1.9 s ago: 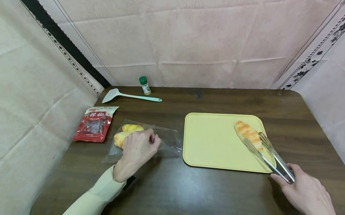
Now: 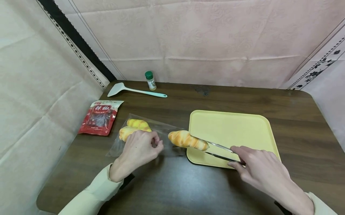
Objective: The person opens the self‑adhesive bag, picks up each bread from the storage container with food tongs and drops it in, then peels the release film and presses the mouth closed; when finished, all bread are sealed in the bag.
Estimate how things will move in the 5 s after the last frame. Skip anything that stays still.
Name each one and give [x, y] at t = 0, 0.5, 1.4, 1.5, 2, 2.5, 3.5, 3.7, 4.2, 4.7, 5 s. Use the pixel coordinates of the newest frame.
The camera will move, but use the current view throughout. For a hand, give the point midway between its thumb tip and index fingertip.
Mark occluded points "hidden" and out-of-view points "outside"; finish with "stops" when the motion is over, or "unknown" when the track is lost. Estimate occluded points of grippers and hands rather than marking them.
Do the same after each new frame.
metal food tongs: [220, 152] [195, 147] [186, 143] [184, 142] [179, 141] [185, 141] [245, 154] [260, 155] [293, 145] [298, 144] [298, 144]
long orange-striped bread roll: [188, 140] [170, 140] [160, 133] [157, 133] [152, 129] stops
right hand: [229, 161] [208, 154] [194, 154] [192, 153] [185, 151] [193, 153] [252, 169] [266, 166] [299, 152] [306, 150] [305, 152]

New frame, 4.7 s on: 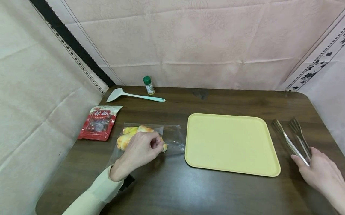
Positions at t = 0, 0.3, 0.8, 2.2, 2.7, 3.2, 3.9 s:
metal food tongs: [295, 145] [295, 145] [293, 151] [294, 162] stops
left hand: [157, 145] [157, 145] [158, 145] [160, 144] [159, 144] [160, 142] [165, 122]
right hand: [303, 151] [302, 152] [296, 161] [170, 152] [163, 154] [162, 155] [161, 157]

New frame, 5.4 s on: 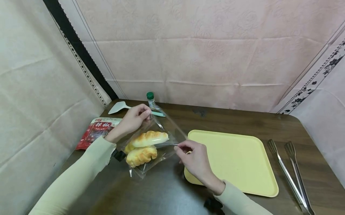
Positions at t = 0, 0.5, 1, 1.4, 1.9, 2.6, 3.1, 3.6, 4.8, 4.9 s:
long orange-striped bread roll: [150, 139] [138, 137] [149, 137] [153, 136] [154, 135] [158, 135] [144, 130] [121, 134] hidden hidden
clear self-adhesive bag with bread: [153, 143] [152, 140] [154, 138] [157, 138] [158, 138] [161, 138] [155, 140] [154, 146] [157, 147] [157, 147]
left hand: [149, 113] [133, 111] [128, 112] [128, 113] [132, 112] [137, 114] [140, 114] [148, 117] [157, 122] [158, 123]
right hand: [173, 150] [177, 136] unknown

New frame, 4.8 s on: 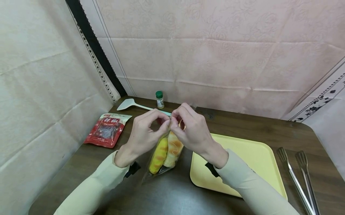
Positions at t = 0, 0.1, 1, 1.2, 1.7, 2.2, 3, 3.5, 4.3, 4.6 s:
clear self-adhesive bag with bread: [167, 148] [167, 147] [167, 147] [167, 146] [168, 142] [168, 143] [168, 141] stops
thin clear release film strip: hidden hidden hidden hidden hidden [183, 115] [210, 115] [226, 118] [237, 126] [238, 130]
left hand: [167, 122] [168, 123] [169, 120] [168, 120] [161, 117] [156, 114] [150, 110] [148, 109] stops
right hand: [173, 119] [174, 119] [172, 120] [174, 118] [182, 116] [191, 112] [224, 116] [249, 118] [267, 132] [266, 137]

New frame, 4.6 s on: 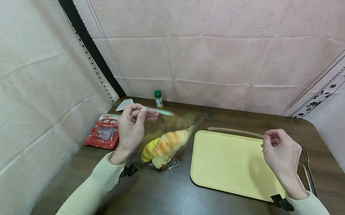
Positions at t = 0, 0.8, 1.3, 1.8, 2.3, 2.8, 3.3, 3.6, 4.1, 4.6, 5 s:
clear self-adhesive bag with bread: [165, 140] [162, 138] [161, 138] [161, 136] [160, 136] [161, 138] [162, 140] [162, 140] [162, 140] [158, 143] [163, 143]
thin clear release film strip: [236, 131] [232, 155] [232, 155] [232, 155] [232, 155] [232, 155] [232, 155] [232, 155] [232, 155] hidden hidden
left hand: [145, 109] [143, 108] [143, 108] [142, 107] [144, 110] [141, 111] [137, 117] [137, 119] [142, 119] [147, 120] [151, 121]
right hand: [266, 135] [231, 139] [186, 124] [188, 124] [184, 126] [186, 124] [186, 130] [188, 130] [191, 127] [161, 117] [152, 128]

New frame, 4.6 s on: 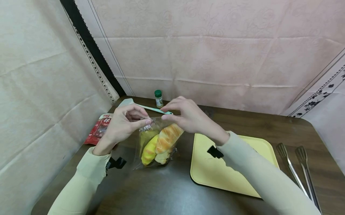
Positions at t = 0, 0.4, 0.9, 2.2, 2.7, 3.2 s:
long orange-striped bread roll: [169, 137] [170, 141] [170, 142] [168, 144] [168, 149] [168, 140]
clear self-adhesive bag with bread: [159, 142] [163, 142] [164, 142] [163, 145] [162, 156] [163, 149]
left hand: [148, 118] [151, 120] [151, 121] [142, 127] [150, 125] [153, 121]
right hand: [162, 116] [152, 126] [163, 130] [187, 139] [188, 138] [188, 132]

